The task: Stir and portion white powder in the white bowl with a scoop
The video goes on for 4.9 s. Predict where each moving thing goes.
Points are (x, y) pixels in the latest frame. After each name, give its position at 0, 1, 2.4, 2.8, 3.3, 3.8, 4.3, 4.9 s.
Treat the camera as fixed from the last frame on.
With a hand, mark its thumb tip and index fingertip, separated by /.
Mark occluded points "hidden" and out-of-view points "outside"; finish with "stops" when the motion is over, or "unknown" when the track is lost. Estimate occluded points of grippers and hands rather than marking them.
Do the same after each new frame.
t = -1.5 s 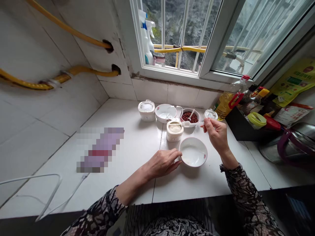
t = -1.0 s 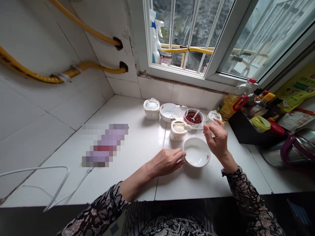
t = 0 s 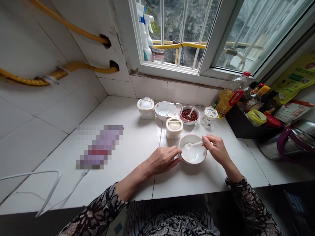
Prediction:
small white plastic scoop: (193, 144) (186, 123) (185, 151) (185, 150) (185, 152) (186, 150) (187, 150) (192, 146)
left hand: (180, 157)/(180, 155) (180, 157)/(180, 155) (180, 156)/(182, 145) (180, 156)/(182, 146) (180, 156)/(183, 147) (180, 157)/(183, 148) (180, 157)/(183, 148) (180, 158)/(182, 151)
right hand: (202, 136)/(204, 149) (195, 121)/(196, 130) (184, 152)/(190, 156) (184, 154)/(191, 159) (184, 152)/(191, 156) (188, 148)/(193, 154) (190, 144)/(195, 154) (200, 136)/(203, 148)

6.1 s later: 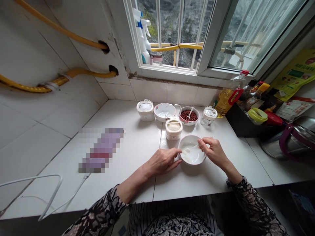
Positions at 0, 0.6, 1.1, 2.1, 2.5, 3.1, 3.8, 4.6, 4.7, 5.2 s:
small white plastic scoop: (192, 148) (192, 148) (192, 149) (192, 149) (193, 146) (185, 121) (191, 144) (191, 149) (190, 151) (193, 145)
right hand: (197, 139)/(201, 150) (197, 140)/(200, 151) (196, 141)/(200, 152) (196, 141)/(199, 151) (200, 137)/(204, 149) (191, 118)/(192, 127) (195, 136)/(201, 145) (194, 140)/(199, 150) (193, 142)/(199, 151) (199, 134)/(205, 145)

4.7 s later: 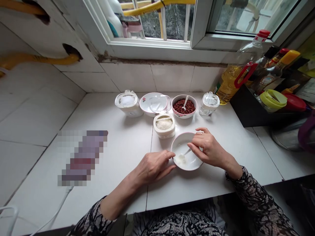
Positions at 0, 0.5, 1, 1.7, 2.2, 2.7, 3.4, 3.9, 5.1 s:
small white plastic scoop: (186, 153) (189, 147) (190, 139) (169, 118) (183, 152) (185, 149) (184, 136) (170, 121) (188, 151)
right hand: (189, 143)/(197, 153) (196, 132)/(205, 145) (197, 125)/(204, 139) (177, 121)/(180, 128) (187, 142)/(194, 151) (192, 137)/(200, 149) (195, 127)/(198, 140) (178, 121)/(180, 126) (195, 139)/(203, 152)

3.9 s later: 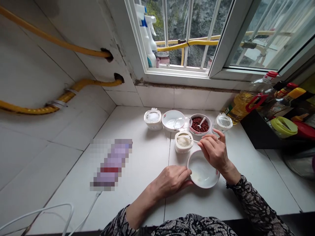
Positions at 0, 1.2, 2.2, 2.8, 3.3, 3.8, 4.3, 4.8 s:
small white plastic scoop: (191, 140) (205, 169) (194, 139) (198, 170) (202, 166) (202, 143) (195, 138) (201, 157)
right hand: (199, 141)/(200, 146) (212, 158)/(219, 171) (200, 143)/(201, 148) (203, 162)/(207, 172) (211, 156)/(217, 170) (215, 133)/(215, 148) (202, 140)/(203, 146) (210, 153)/(212, 161)

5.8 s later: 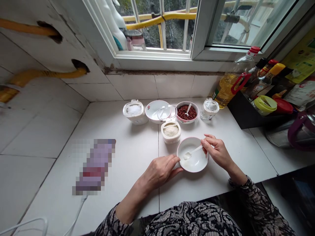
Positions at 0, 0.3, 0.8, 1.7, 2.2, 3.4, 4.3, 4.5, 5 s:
small white plastic scoop: (193, 151) (191, 133) (181, 127) (191, 154) (194, 150) (181, 126) (190, 152) (188, 158) (194, 152)
right hand: (200, 140)/(206, 153) (201, 122)/(204, 136) (190, 128)/(191, 134) (195, 144)/(201, 154) (201, 137)/(209, 151) (193, 121)/(194, 130) (196, 146)/(198, 154) (194, 149)/(197, 157) (203, 140)/(209, 154)

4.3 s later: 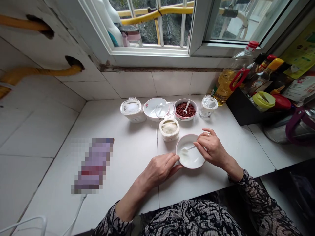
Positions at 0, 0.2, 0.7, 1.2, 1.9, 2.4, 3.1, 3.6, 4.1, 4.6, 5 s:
small white plastic scoop: (189, 149) (187, 155) (193, 148) (185, 119) (193, 147) (190, 154) (184, 121) (181, 124) (191, 137) (186, 154) (185, 155)
right hand: (195, 143)/(197, 150) (192, 145)/(196, 154) (202, 137)/(208, 151) (195, 114)/(195, 125) (199, 140)/(203, 148) (195, 142)/(200, 151) (197, 114)/(198, 127) (192, 120)/(192, 129) (202, 126)/(205, 139) (191, 149)/(195, 154) (191, 152)/(194, 157)

